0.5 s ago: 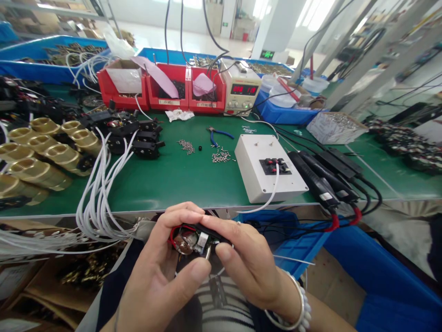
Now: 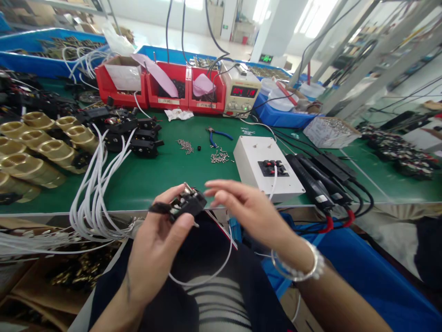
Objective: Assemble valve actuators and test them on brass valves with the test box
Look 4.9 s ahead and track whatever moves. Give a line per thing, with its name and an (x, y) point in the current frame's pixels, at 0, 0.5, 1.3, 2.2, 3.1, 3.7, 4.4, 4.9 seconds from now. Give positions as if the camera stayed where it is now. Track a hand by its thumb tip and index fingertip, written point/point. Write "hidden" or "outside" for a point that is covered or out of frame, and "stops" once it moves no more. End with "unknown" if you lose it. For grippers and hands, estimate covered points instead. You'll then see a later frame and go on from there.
black valve actuator with white cable: (185, 205) (180, 198) (147, 176) (181, 175) stops
white test lead with connector: (273, 189) (273, 189) (273, 189) (321, 201) (307, 207) (308, 213) (312, 211) (313, 214)
left hand: (190, 210)/(187, 188) (164, 189)/(185, 187) (141, 158)/(150, 166) (231, 242)/(237, 245) (220, 244)/(226, 238) (221, 247)/(227, 242) (226, 249)/(229, 246) (211, 243)/(214, 237)
right hand: (219, 178)/(212, 172) (250, 141)/(246, 139) (287, 117)/(273, 141) (246, 231)/(241, 230) (229, 240)/(236, 243) (234, 242)/(239, 266) (232, 244)/(240, 268) (237, 239)/(246, 265)

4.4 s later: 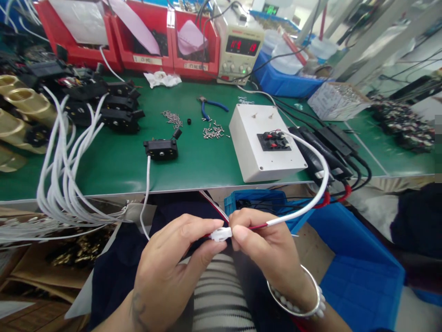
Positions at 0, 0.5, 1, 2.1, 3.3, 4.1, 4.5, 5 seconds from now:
black valve actuator with white cable: (162, 148) (162, 148) (162, 148) (162, 148) (182, 174) (199, 207) (200, 210) (197, 212)
white test lead with connector: (324, 186) (325, 190) (322, 187) (312, 185) (300, 195) stops
left hand: (220, 232)/(223, 229) (202, 227)/(205, 220) (205, 230)/(210, 225) (206, 217)/(209, 212) (192, 187)/(176, 154) (208, 228)/(187, 178) (211, 233)/(190, 181) (209, 232)/(189, 182)
right hand: (226, 227)/(235, 251) (232, 221)/(242, 249) (221, 224)/(231, 249) (212, 219)/(217, 246) (251, 113)/(248, 109) (254, 86)/(255, 112) (259, 78)/(253, 113) (257, 80)/(255, 115)

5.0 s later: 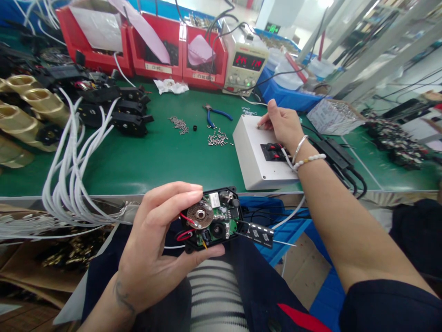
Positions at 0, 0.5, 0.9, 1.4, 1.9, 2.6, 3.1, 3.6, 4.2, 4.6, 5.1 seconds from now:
black valve actuator with white cable: (212, 219) (213, 220) (212, 220) (213, 221) (213, 221) (208, 213) (198, 203) (201, 204) (205, 207) (204, 209) (205, 211)
left hand: (215, 238)/(202, 189) (217, 241)/(203, 191) (217, 241)/(204, 189) (215, 240)/(202, 190) (218, 244)/(205, 189) (211, 232)/(196, 181) (198, 218)/(183, 173) unknown
right hand: (263, 94)/(258, 126) (263, 98)/(259, 126) (250, 121)/(254, 122) (251, 125)/(251, 121) (251, 121)/(253, 120) (256, 103)/(257, 125) (287, 80)/(264, 116) (292, 84)/(274, 116) (265, 92)/(257, 124) stops

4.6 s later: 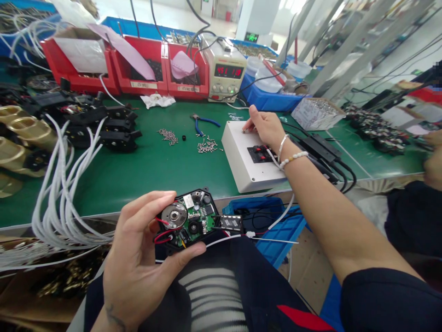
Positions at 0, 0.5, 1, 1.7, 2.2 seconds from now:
black valve actuator with white cable: (188, 219) (190, 221) (162, 197) (158, 182) (161, 182)
white test lead with connector: (290, 203) (290, 203) (290, 203) (290, 203) (291, 194)
left hand: (206, 241)/(175, 191) (204, 241)/(173, 193) (130, 191)/(171, 186) (170, 186)/(143, 173) (188, 204)/(186, 185)
right hand: (244, 98)/(244, 129) (242, 99)/(243, 129) (242, 100)/(244, 129) (235, 195)/(236, 198) (251, 245)/(254, 245)

